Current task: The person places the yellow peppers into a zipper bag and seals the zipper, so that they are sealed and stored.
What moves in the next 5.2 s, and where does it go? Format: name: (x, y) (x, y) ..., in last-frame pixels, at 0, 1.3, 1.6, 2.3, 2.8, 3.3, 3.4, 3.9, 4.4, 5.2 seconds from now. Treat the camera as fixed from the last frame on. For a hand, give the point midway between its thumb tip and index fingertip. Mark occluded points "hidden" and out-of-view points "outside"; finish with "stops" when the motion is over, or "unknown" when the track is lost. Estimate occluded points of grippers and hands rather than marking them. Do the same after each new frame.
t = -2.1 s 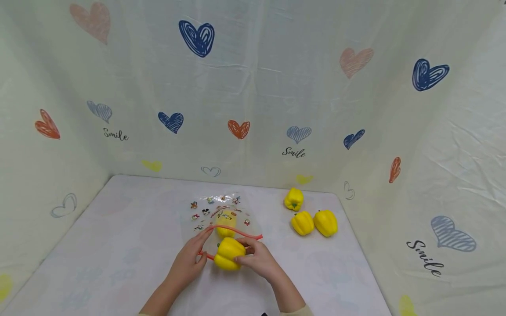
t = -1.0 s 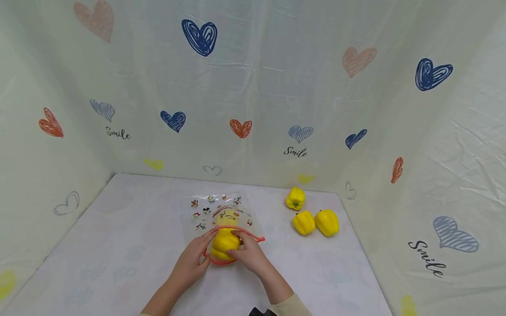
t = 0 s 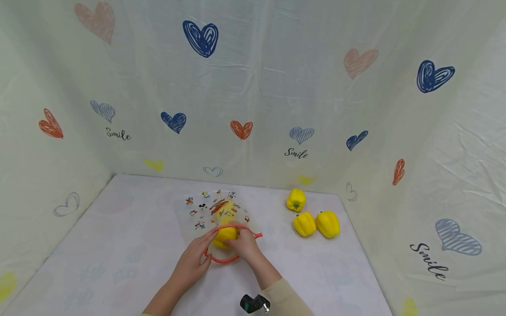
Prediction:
yellow bell pepper: (226, 235) (225, 223) stops
left hand: (212, 247) (211, 247) (211, 246) (212, 246) (212, 245) (212, 245) (212, 245) (208, 243) (203, 242) (197, 241)
right hand: (222, 234) (224, 219) unknown

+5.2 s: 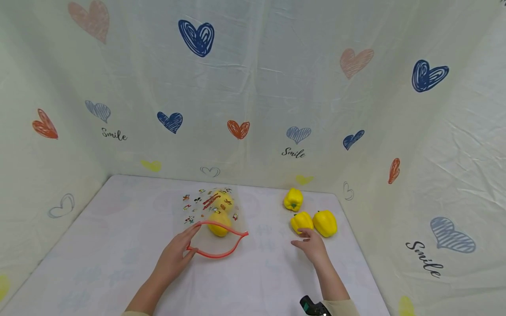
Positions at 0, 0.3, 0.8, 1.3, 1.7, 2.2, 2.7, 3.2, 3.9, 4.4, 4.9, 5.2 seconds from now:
yellow bell pepper: (301, 222) (301, 222) (301, 224) (302, 224) (302, 224) (296, 228) (288, 232) (279, 237) (265, 247) (251, 253) (238, 256) (231, 255)
right hand: (295, 238) (302, 234) (305, 231) (305, 229) (305, 230) (300, 233) (292, 239) (283, 244) (268, 254) (254, 261) (241, 264) (235, 260)

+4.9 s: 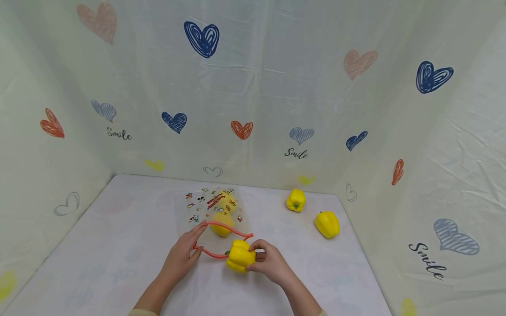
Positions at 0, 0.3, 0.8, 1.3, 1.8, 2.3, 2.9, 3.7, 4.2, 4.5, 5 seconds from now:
yellow bell pepper: (241, 255) (234, 254) (227, 250) (223, 249) (218, 244) (214, 241) (212, 236) (213, 230) (212, 227) (212, 227) (215, 229)
right hand: (244, 263) (238, 260) (229, 254) (223, 250) (218, 245) (212, 240) (211, 235) (211, 231) (211, 227) (211, 226) (214, 230)

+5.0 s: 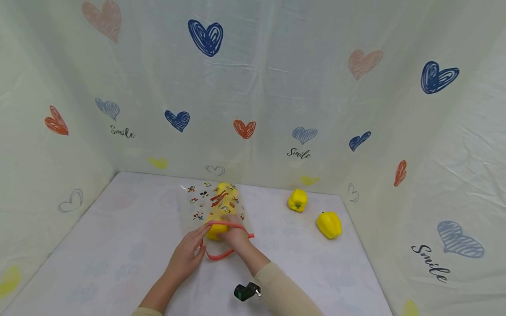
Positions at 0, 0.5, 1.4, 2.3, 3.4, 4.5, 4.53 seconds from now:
right hand: (216, 228) (216, 234) (234, 246) (289, 237) (330, 229) stops

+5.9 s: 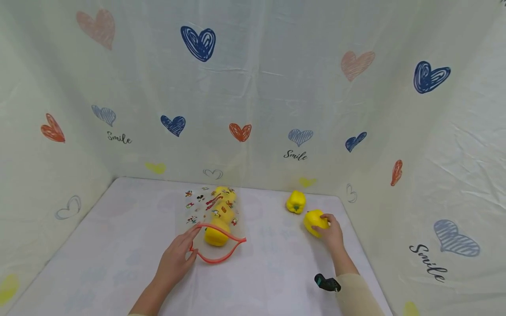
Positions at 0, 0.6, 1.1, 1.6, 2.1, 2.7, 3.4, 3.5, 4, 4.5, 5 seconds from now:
large yellow bell pepper: (316, 223) (305, 228) (295, 235) (284, 245) (270, 254) (256, 260) (233, 265) (231, 264) (221, 262) (215, 254) (211, 249)
right hand: (318, 225) (306, 229) (295, 236) (283, 245) (268, 254) (253, 259) (231, 261) (229, 260) (218, 256) (213, 250) (210, 250)

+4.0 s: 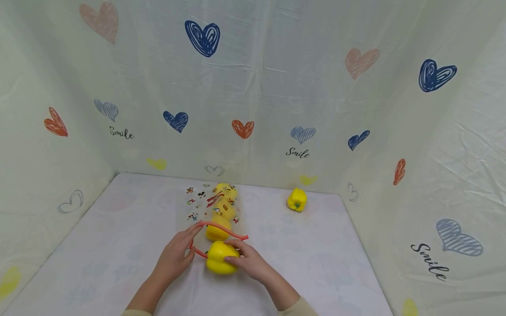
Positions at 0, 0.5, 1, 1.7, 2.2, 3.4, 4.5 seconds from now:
large yellow bell pepper: (223, 258) (217, 251) (213, 246) (208, 241) (206, 238) (200, 228) (202, 218)
right hand: (219, 253) (215, 247) (211, 246) (208, 244) (204, 239) (197, 234) (194, 235)

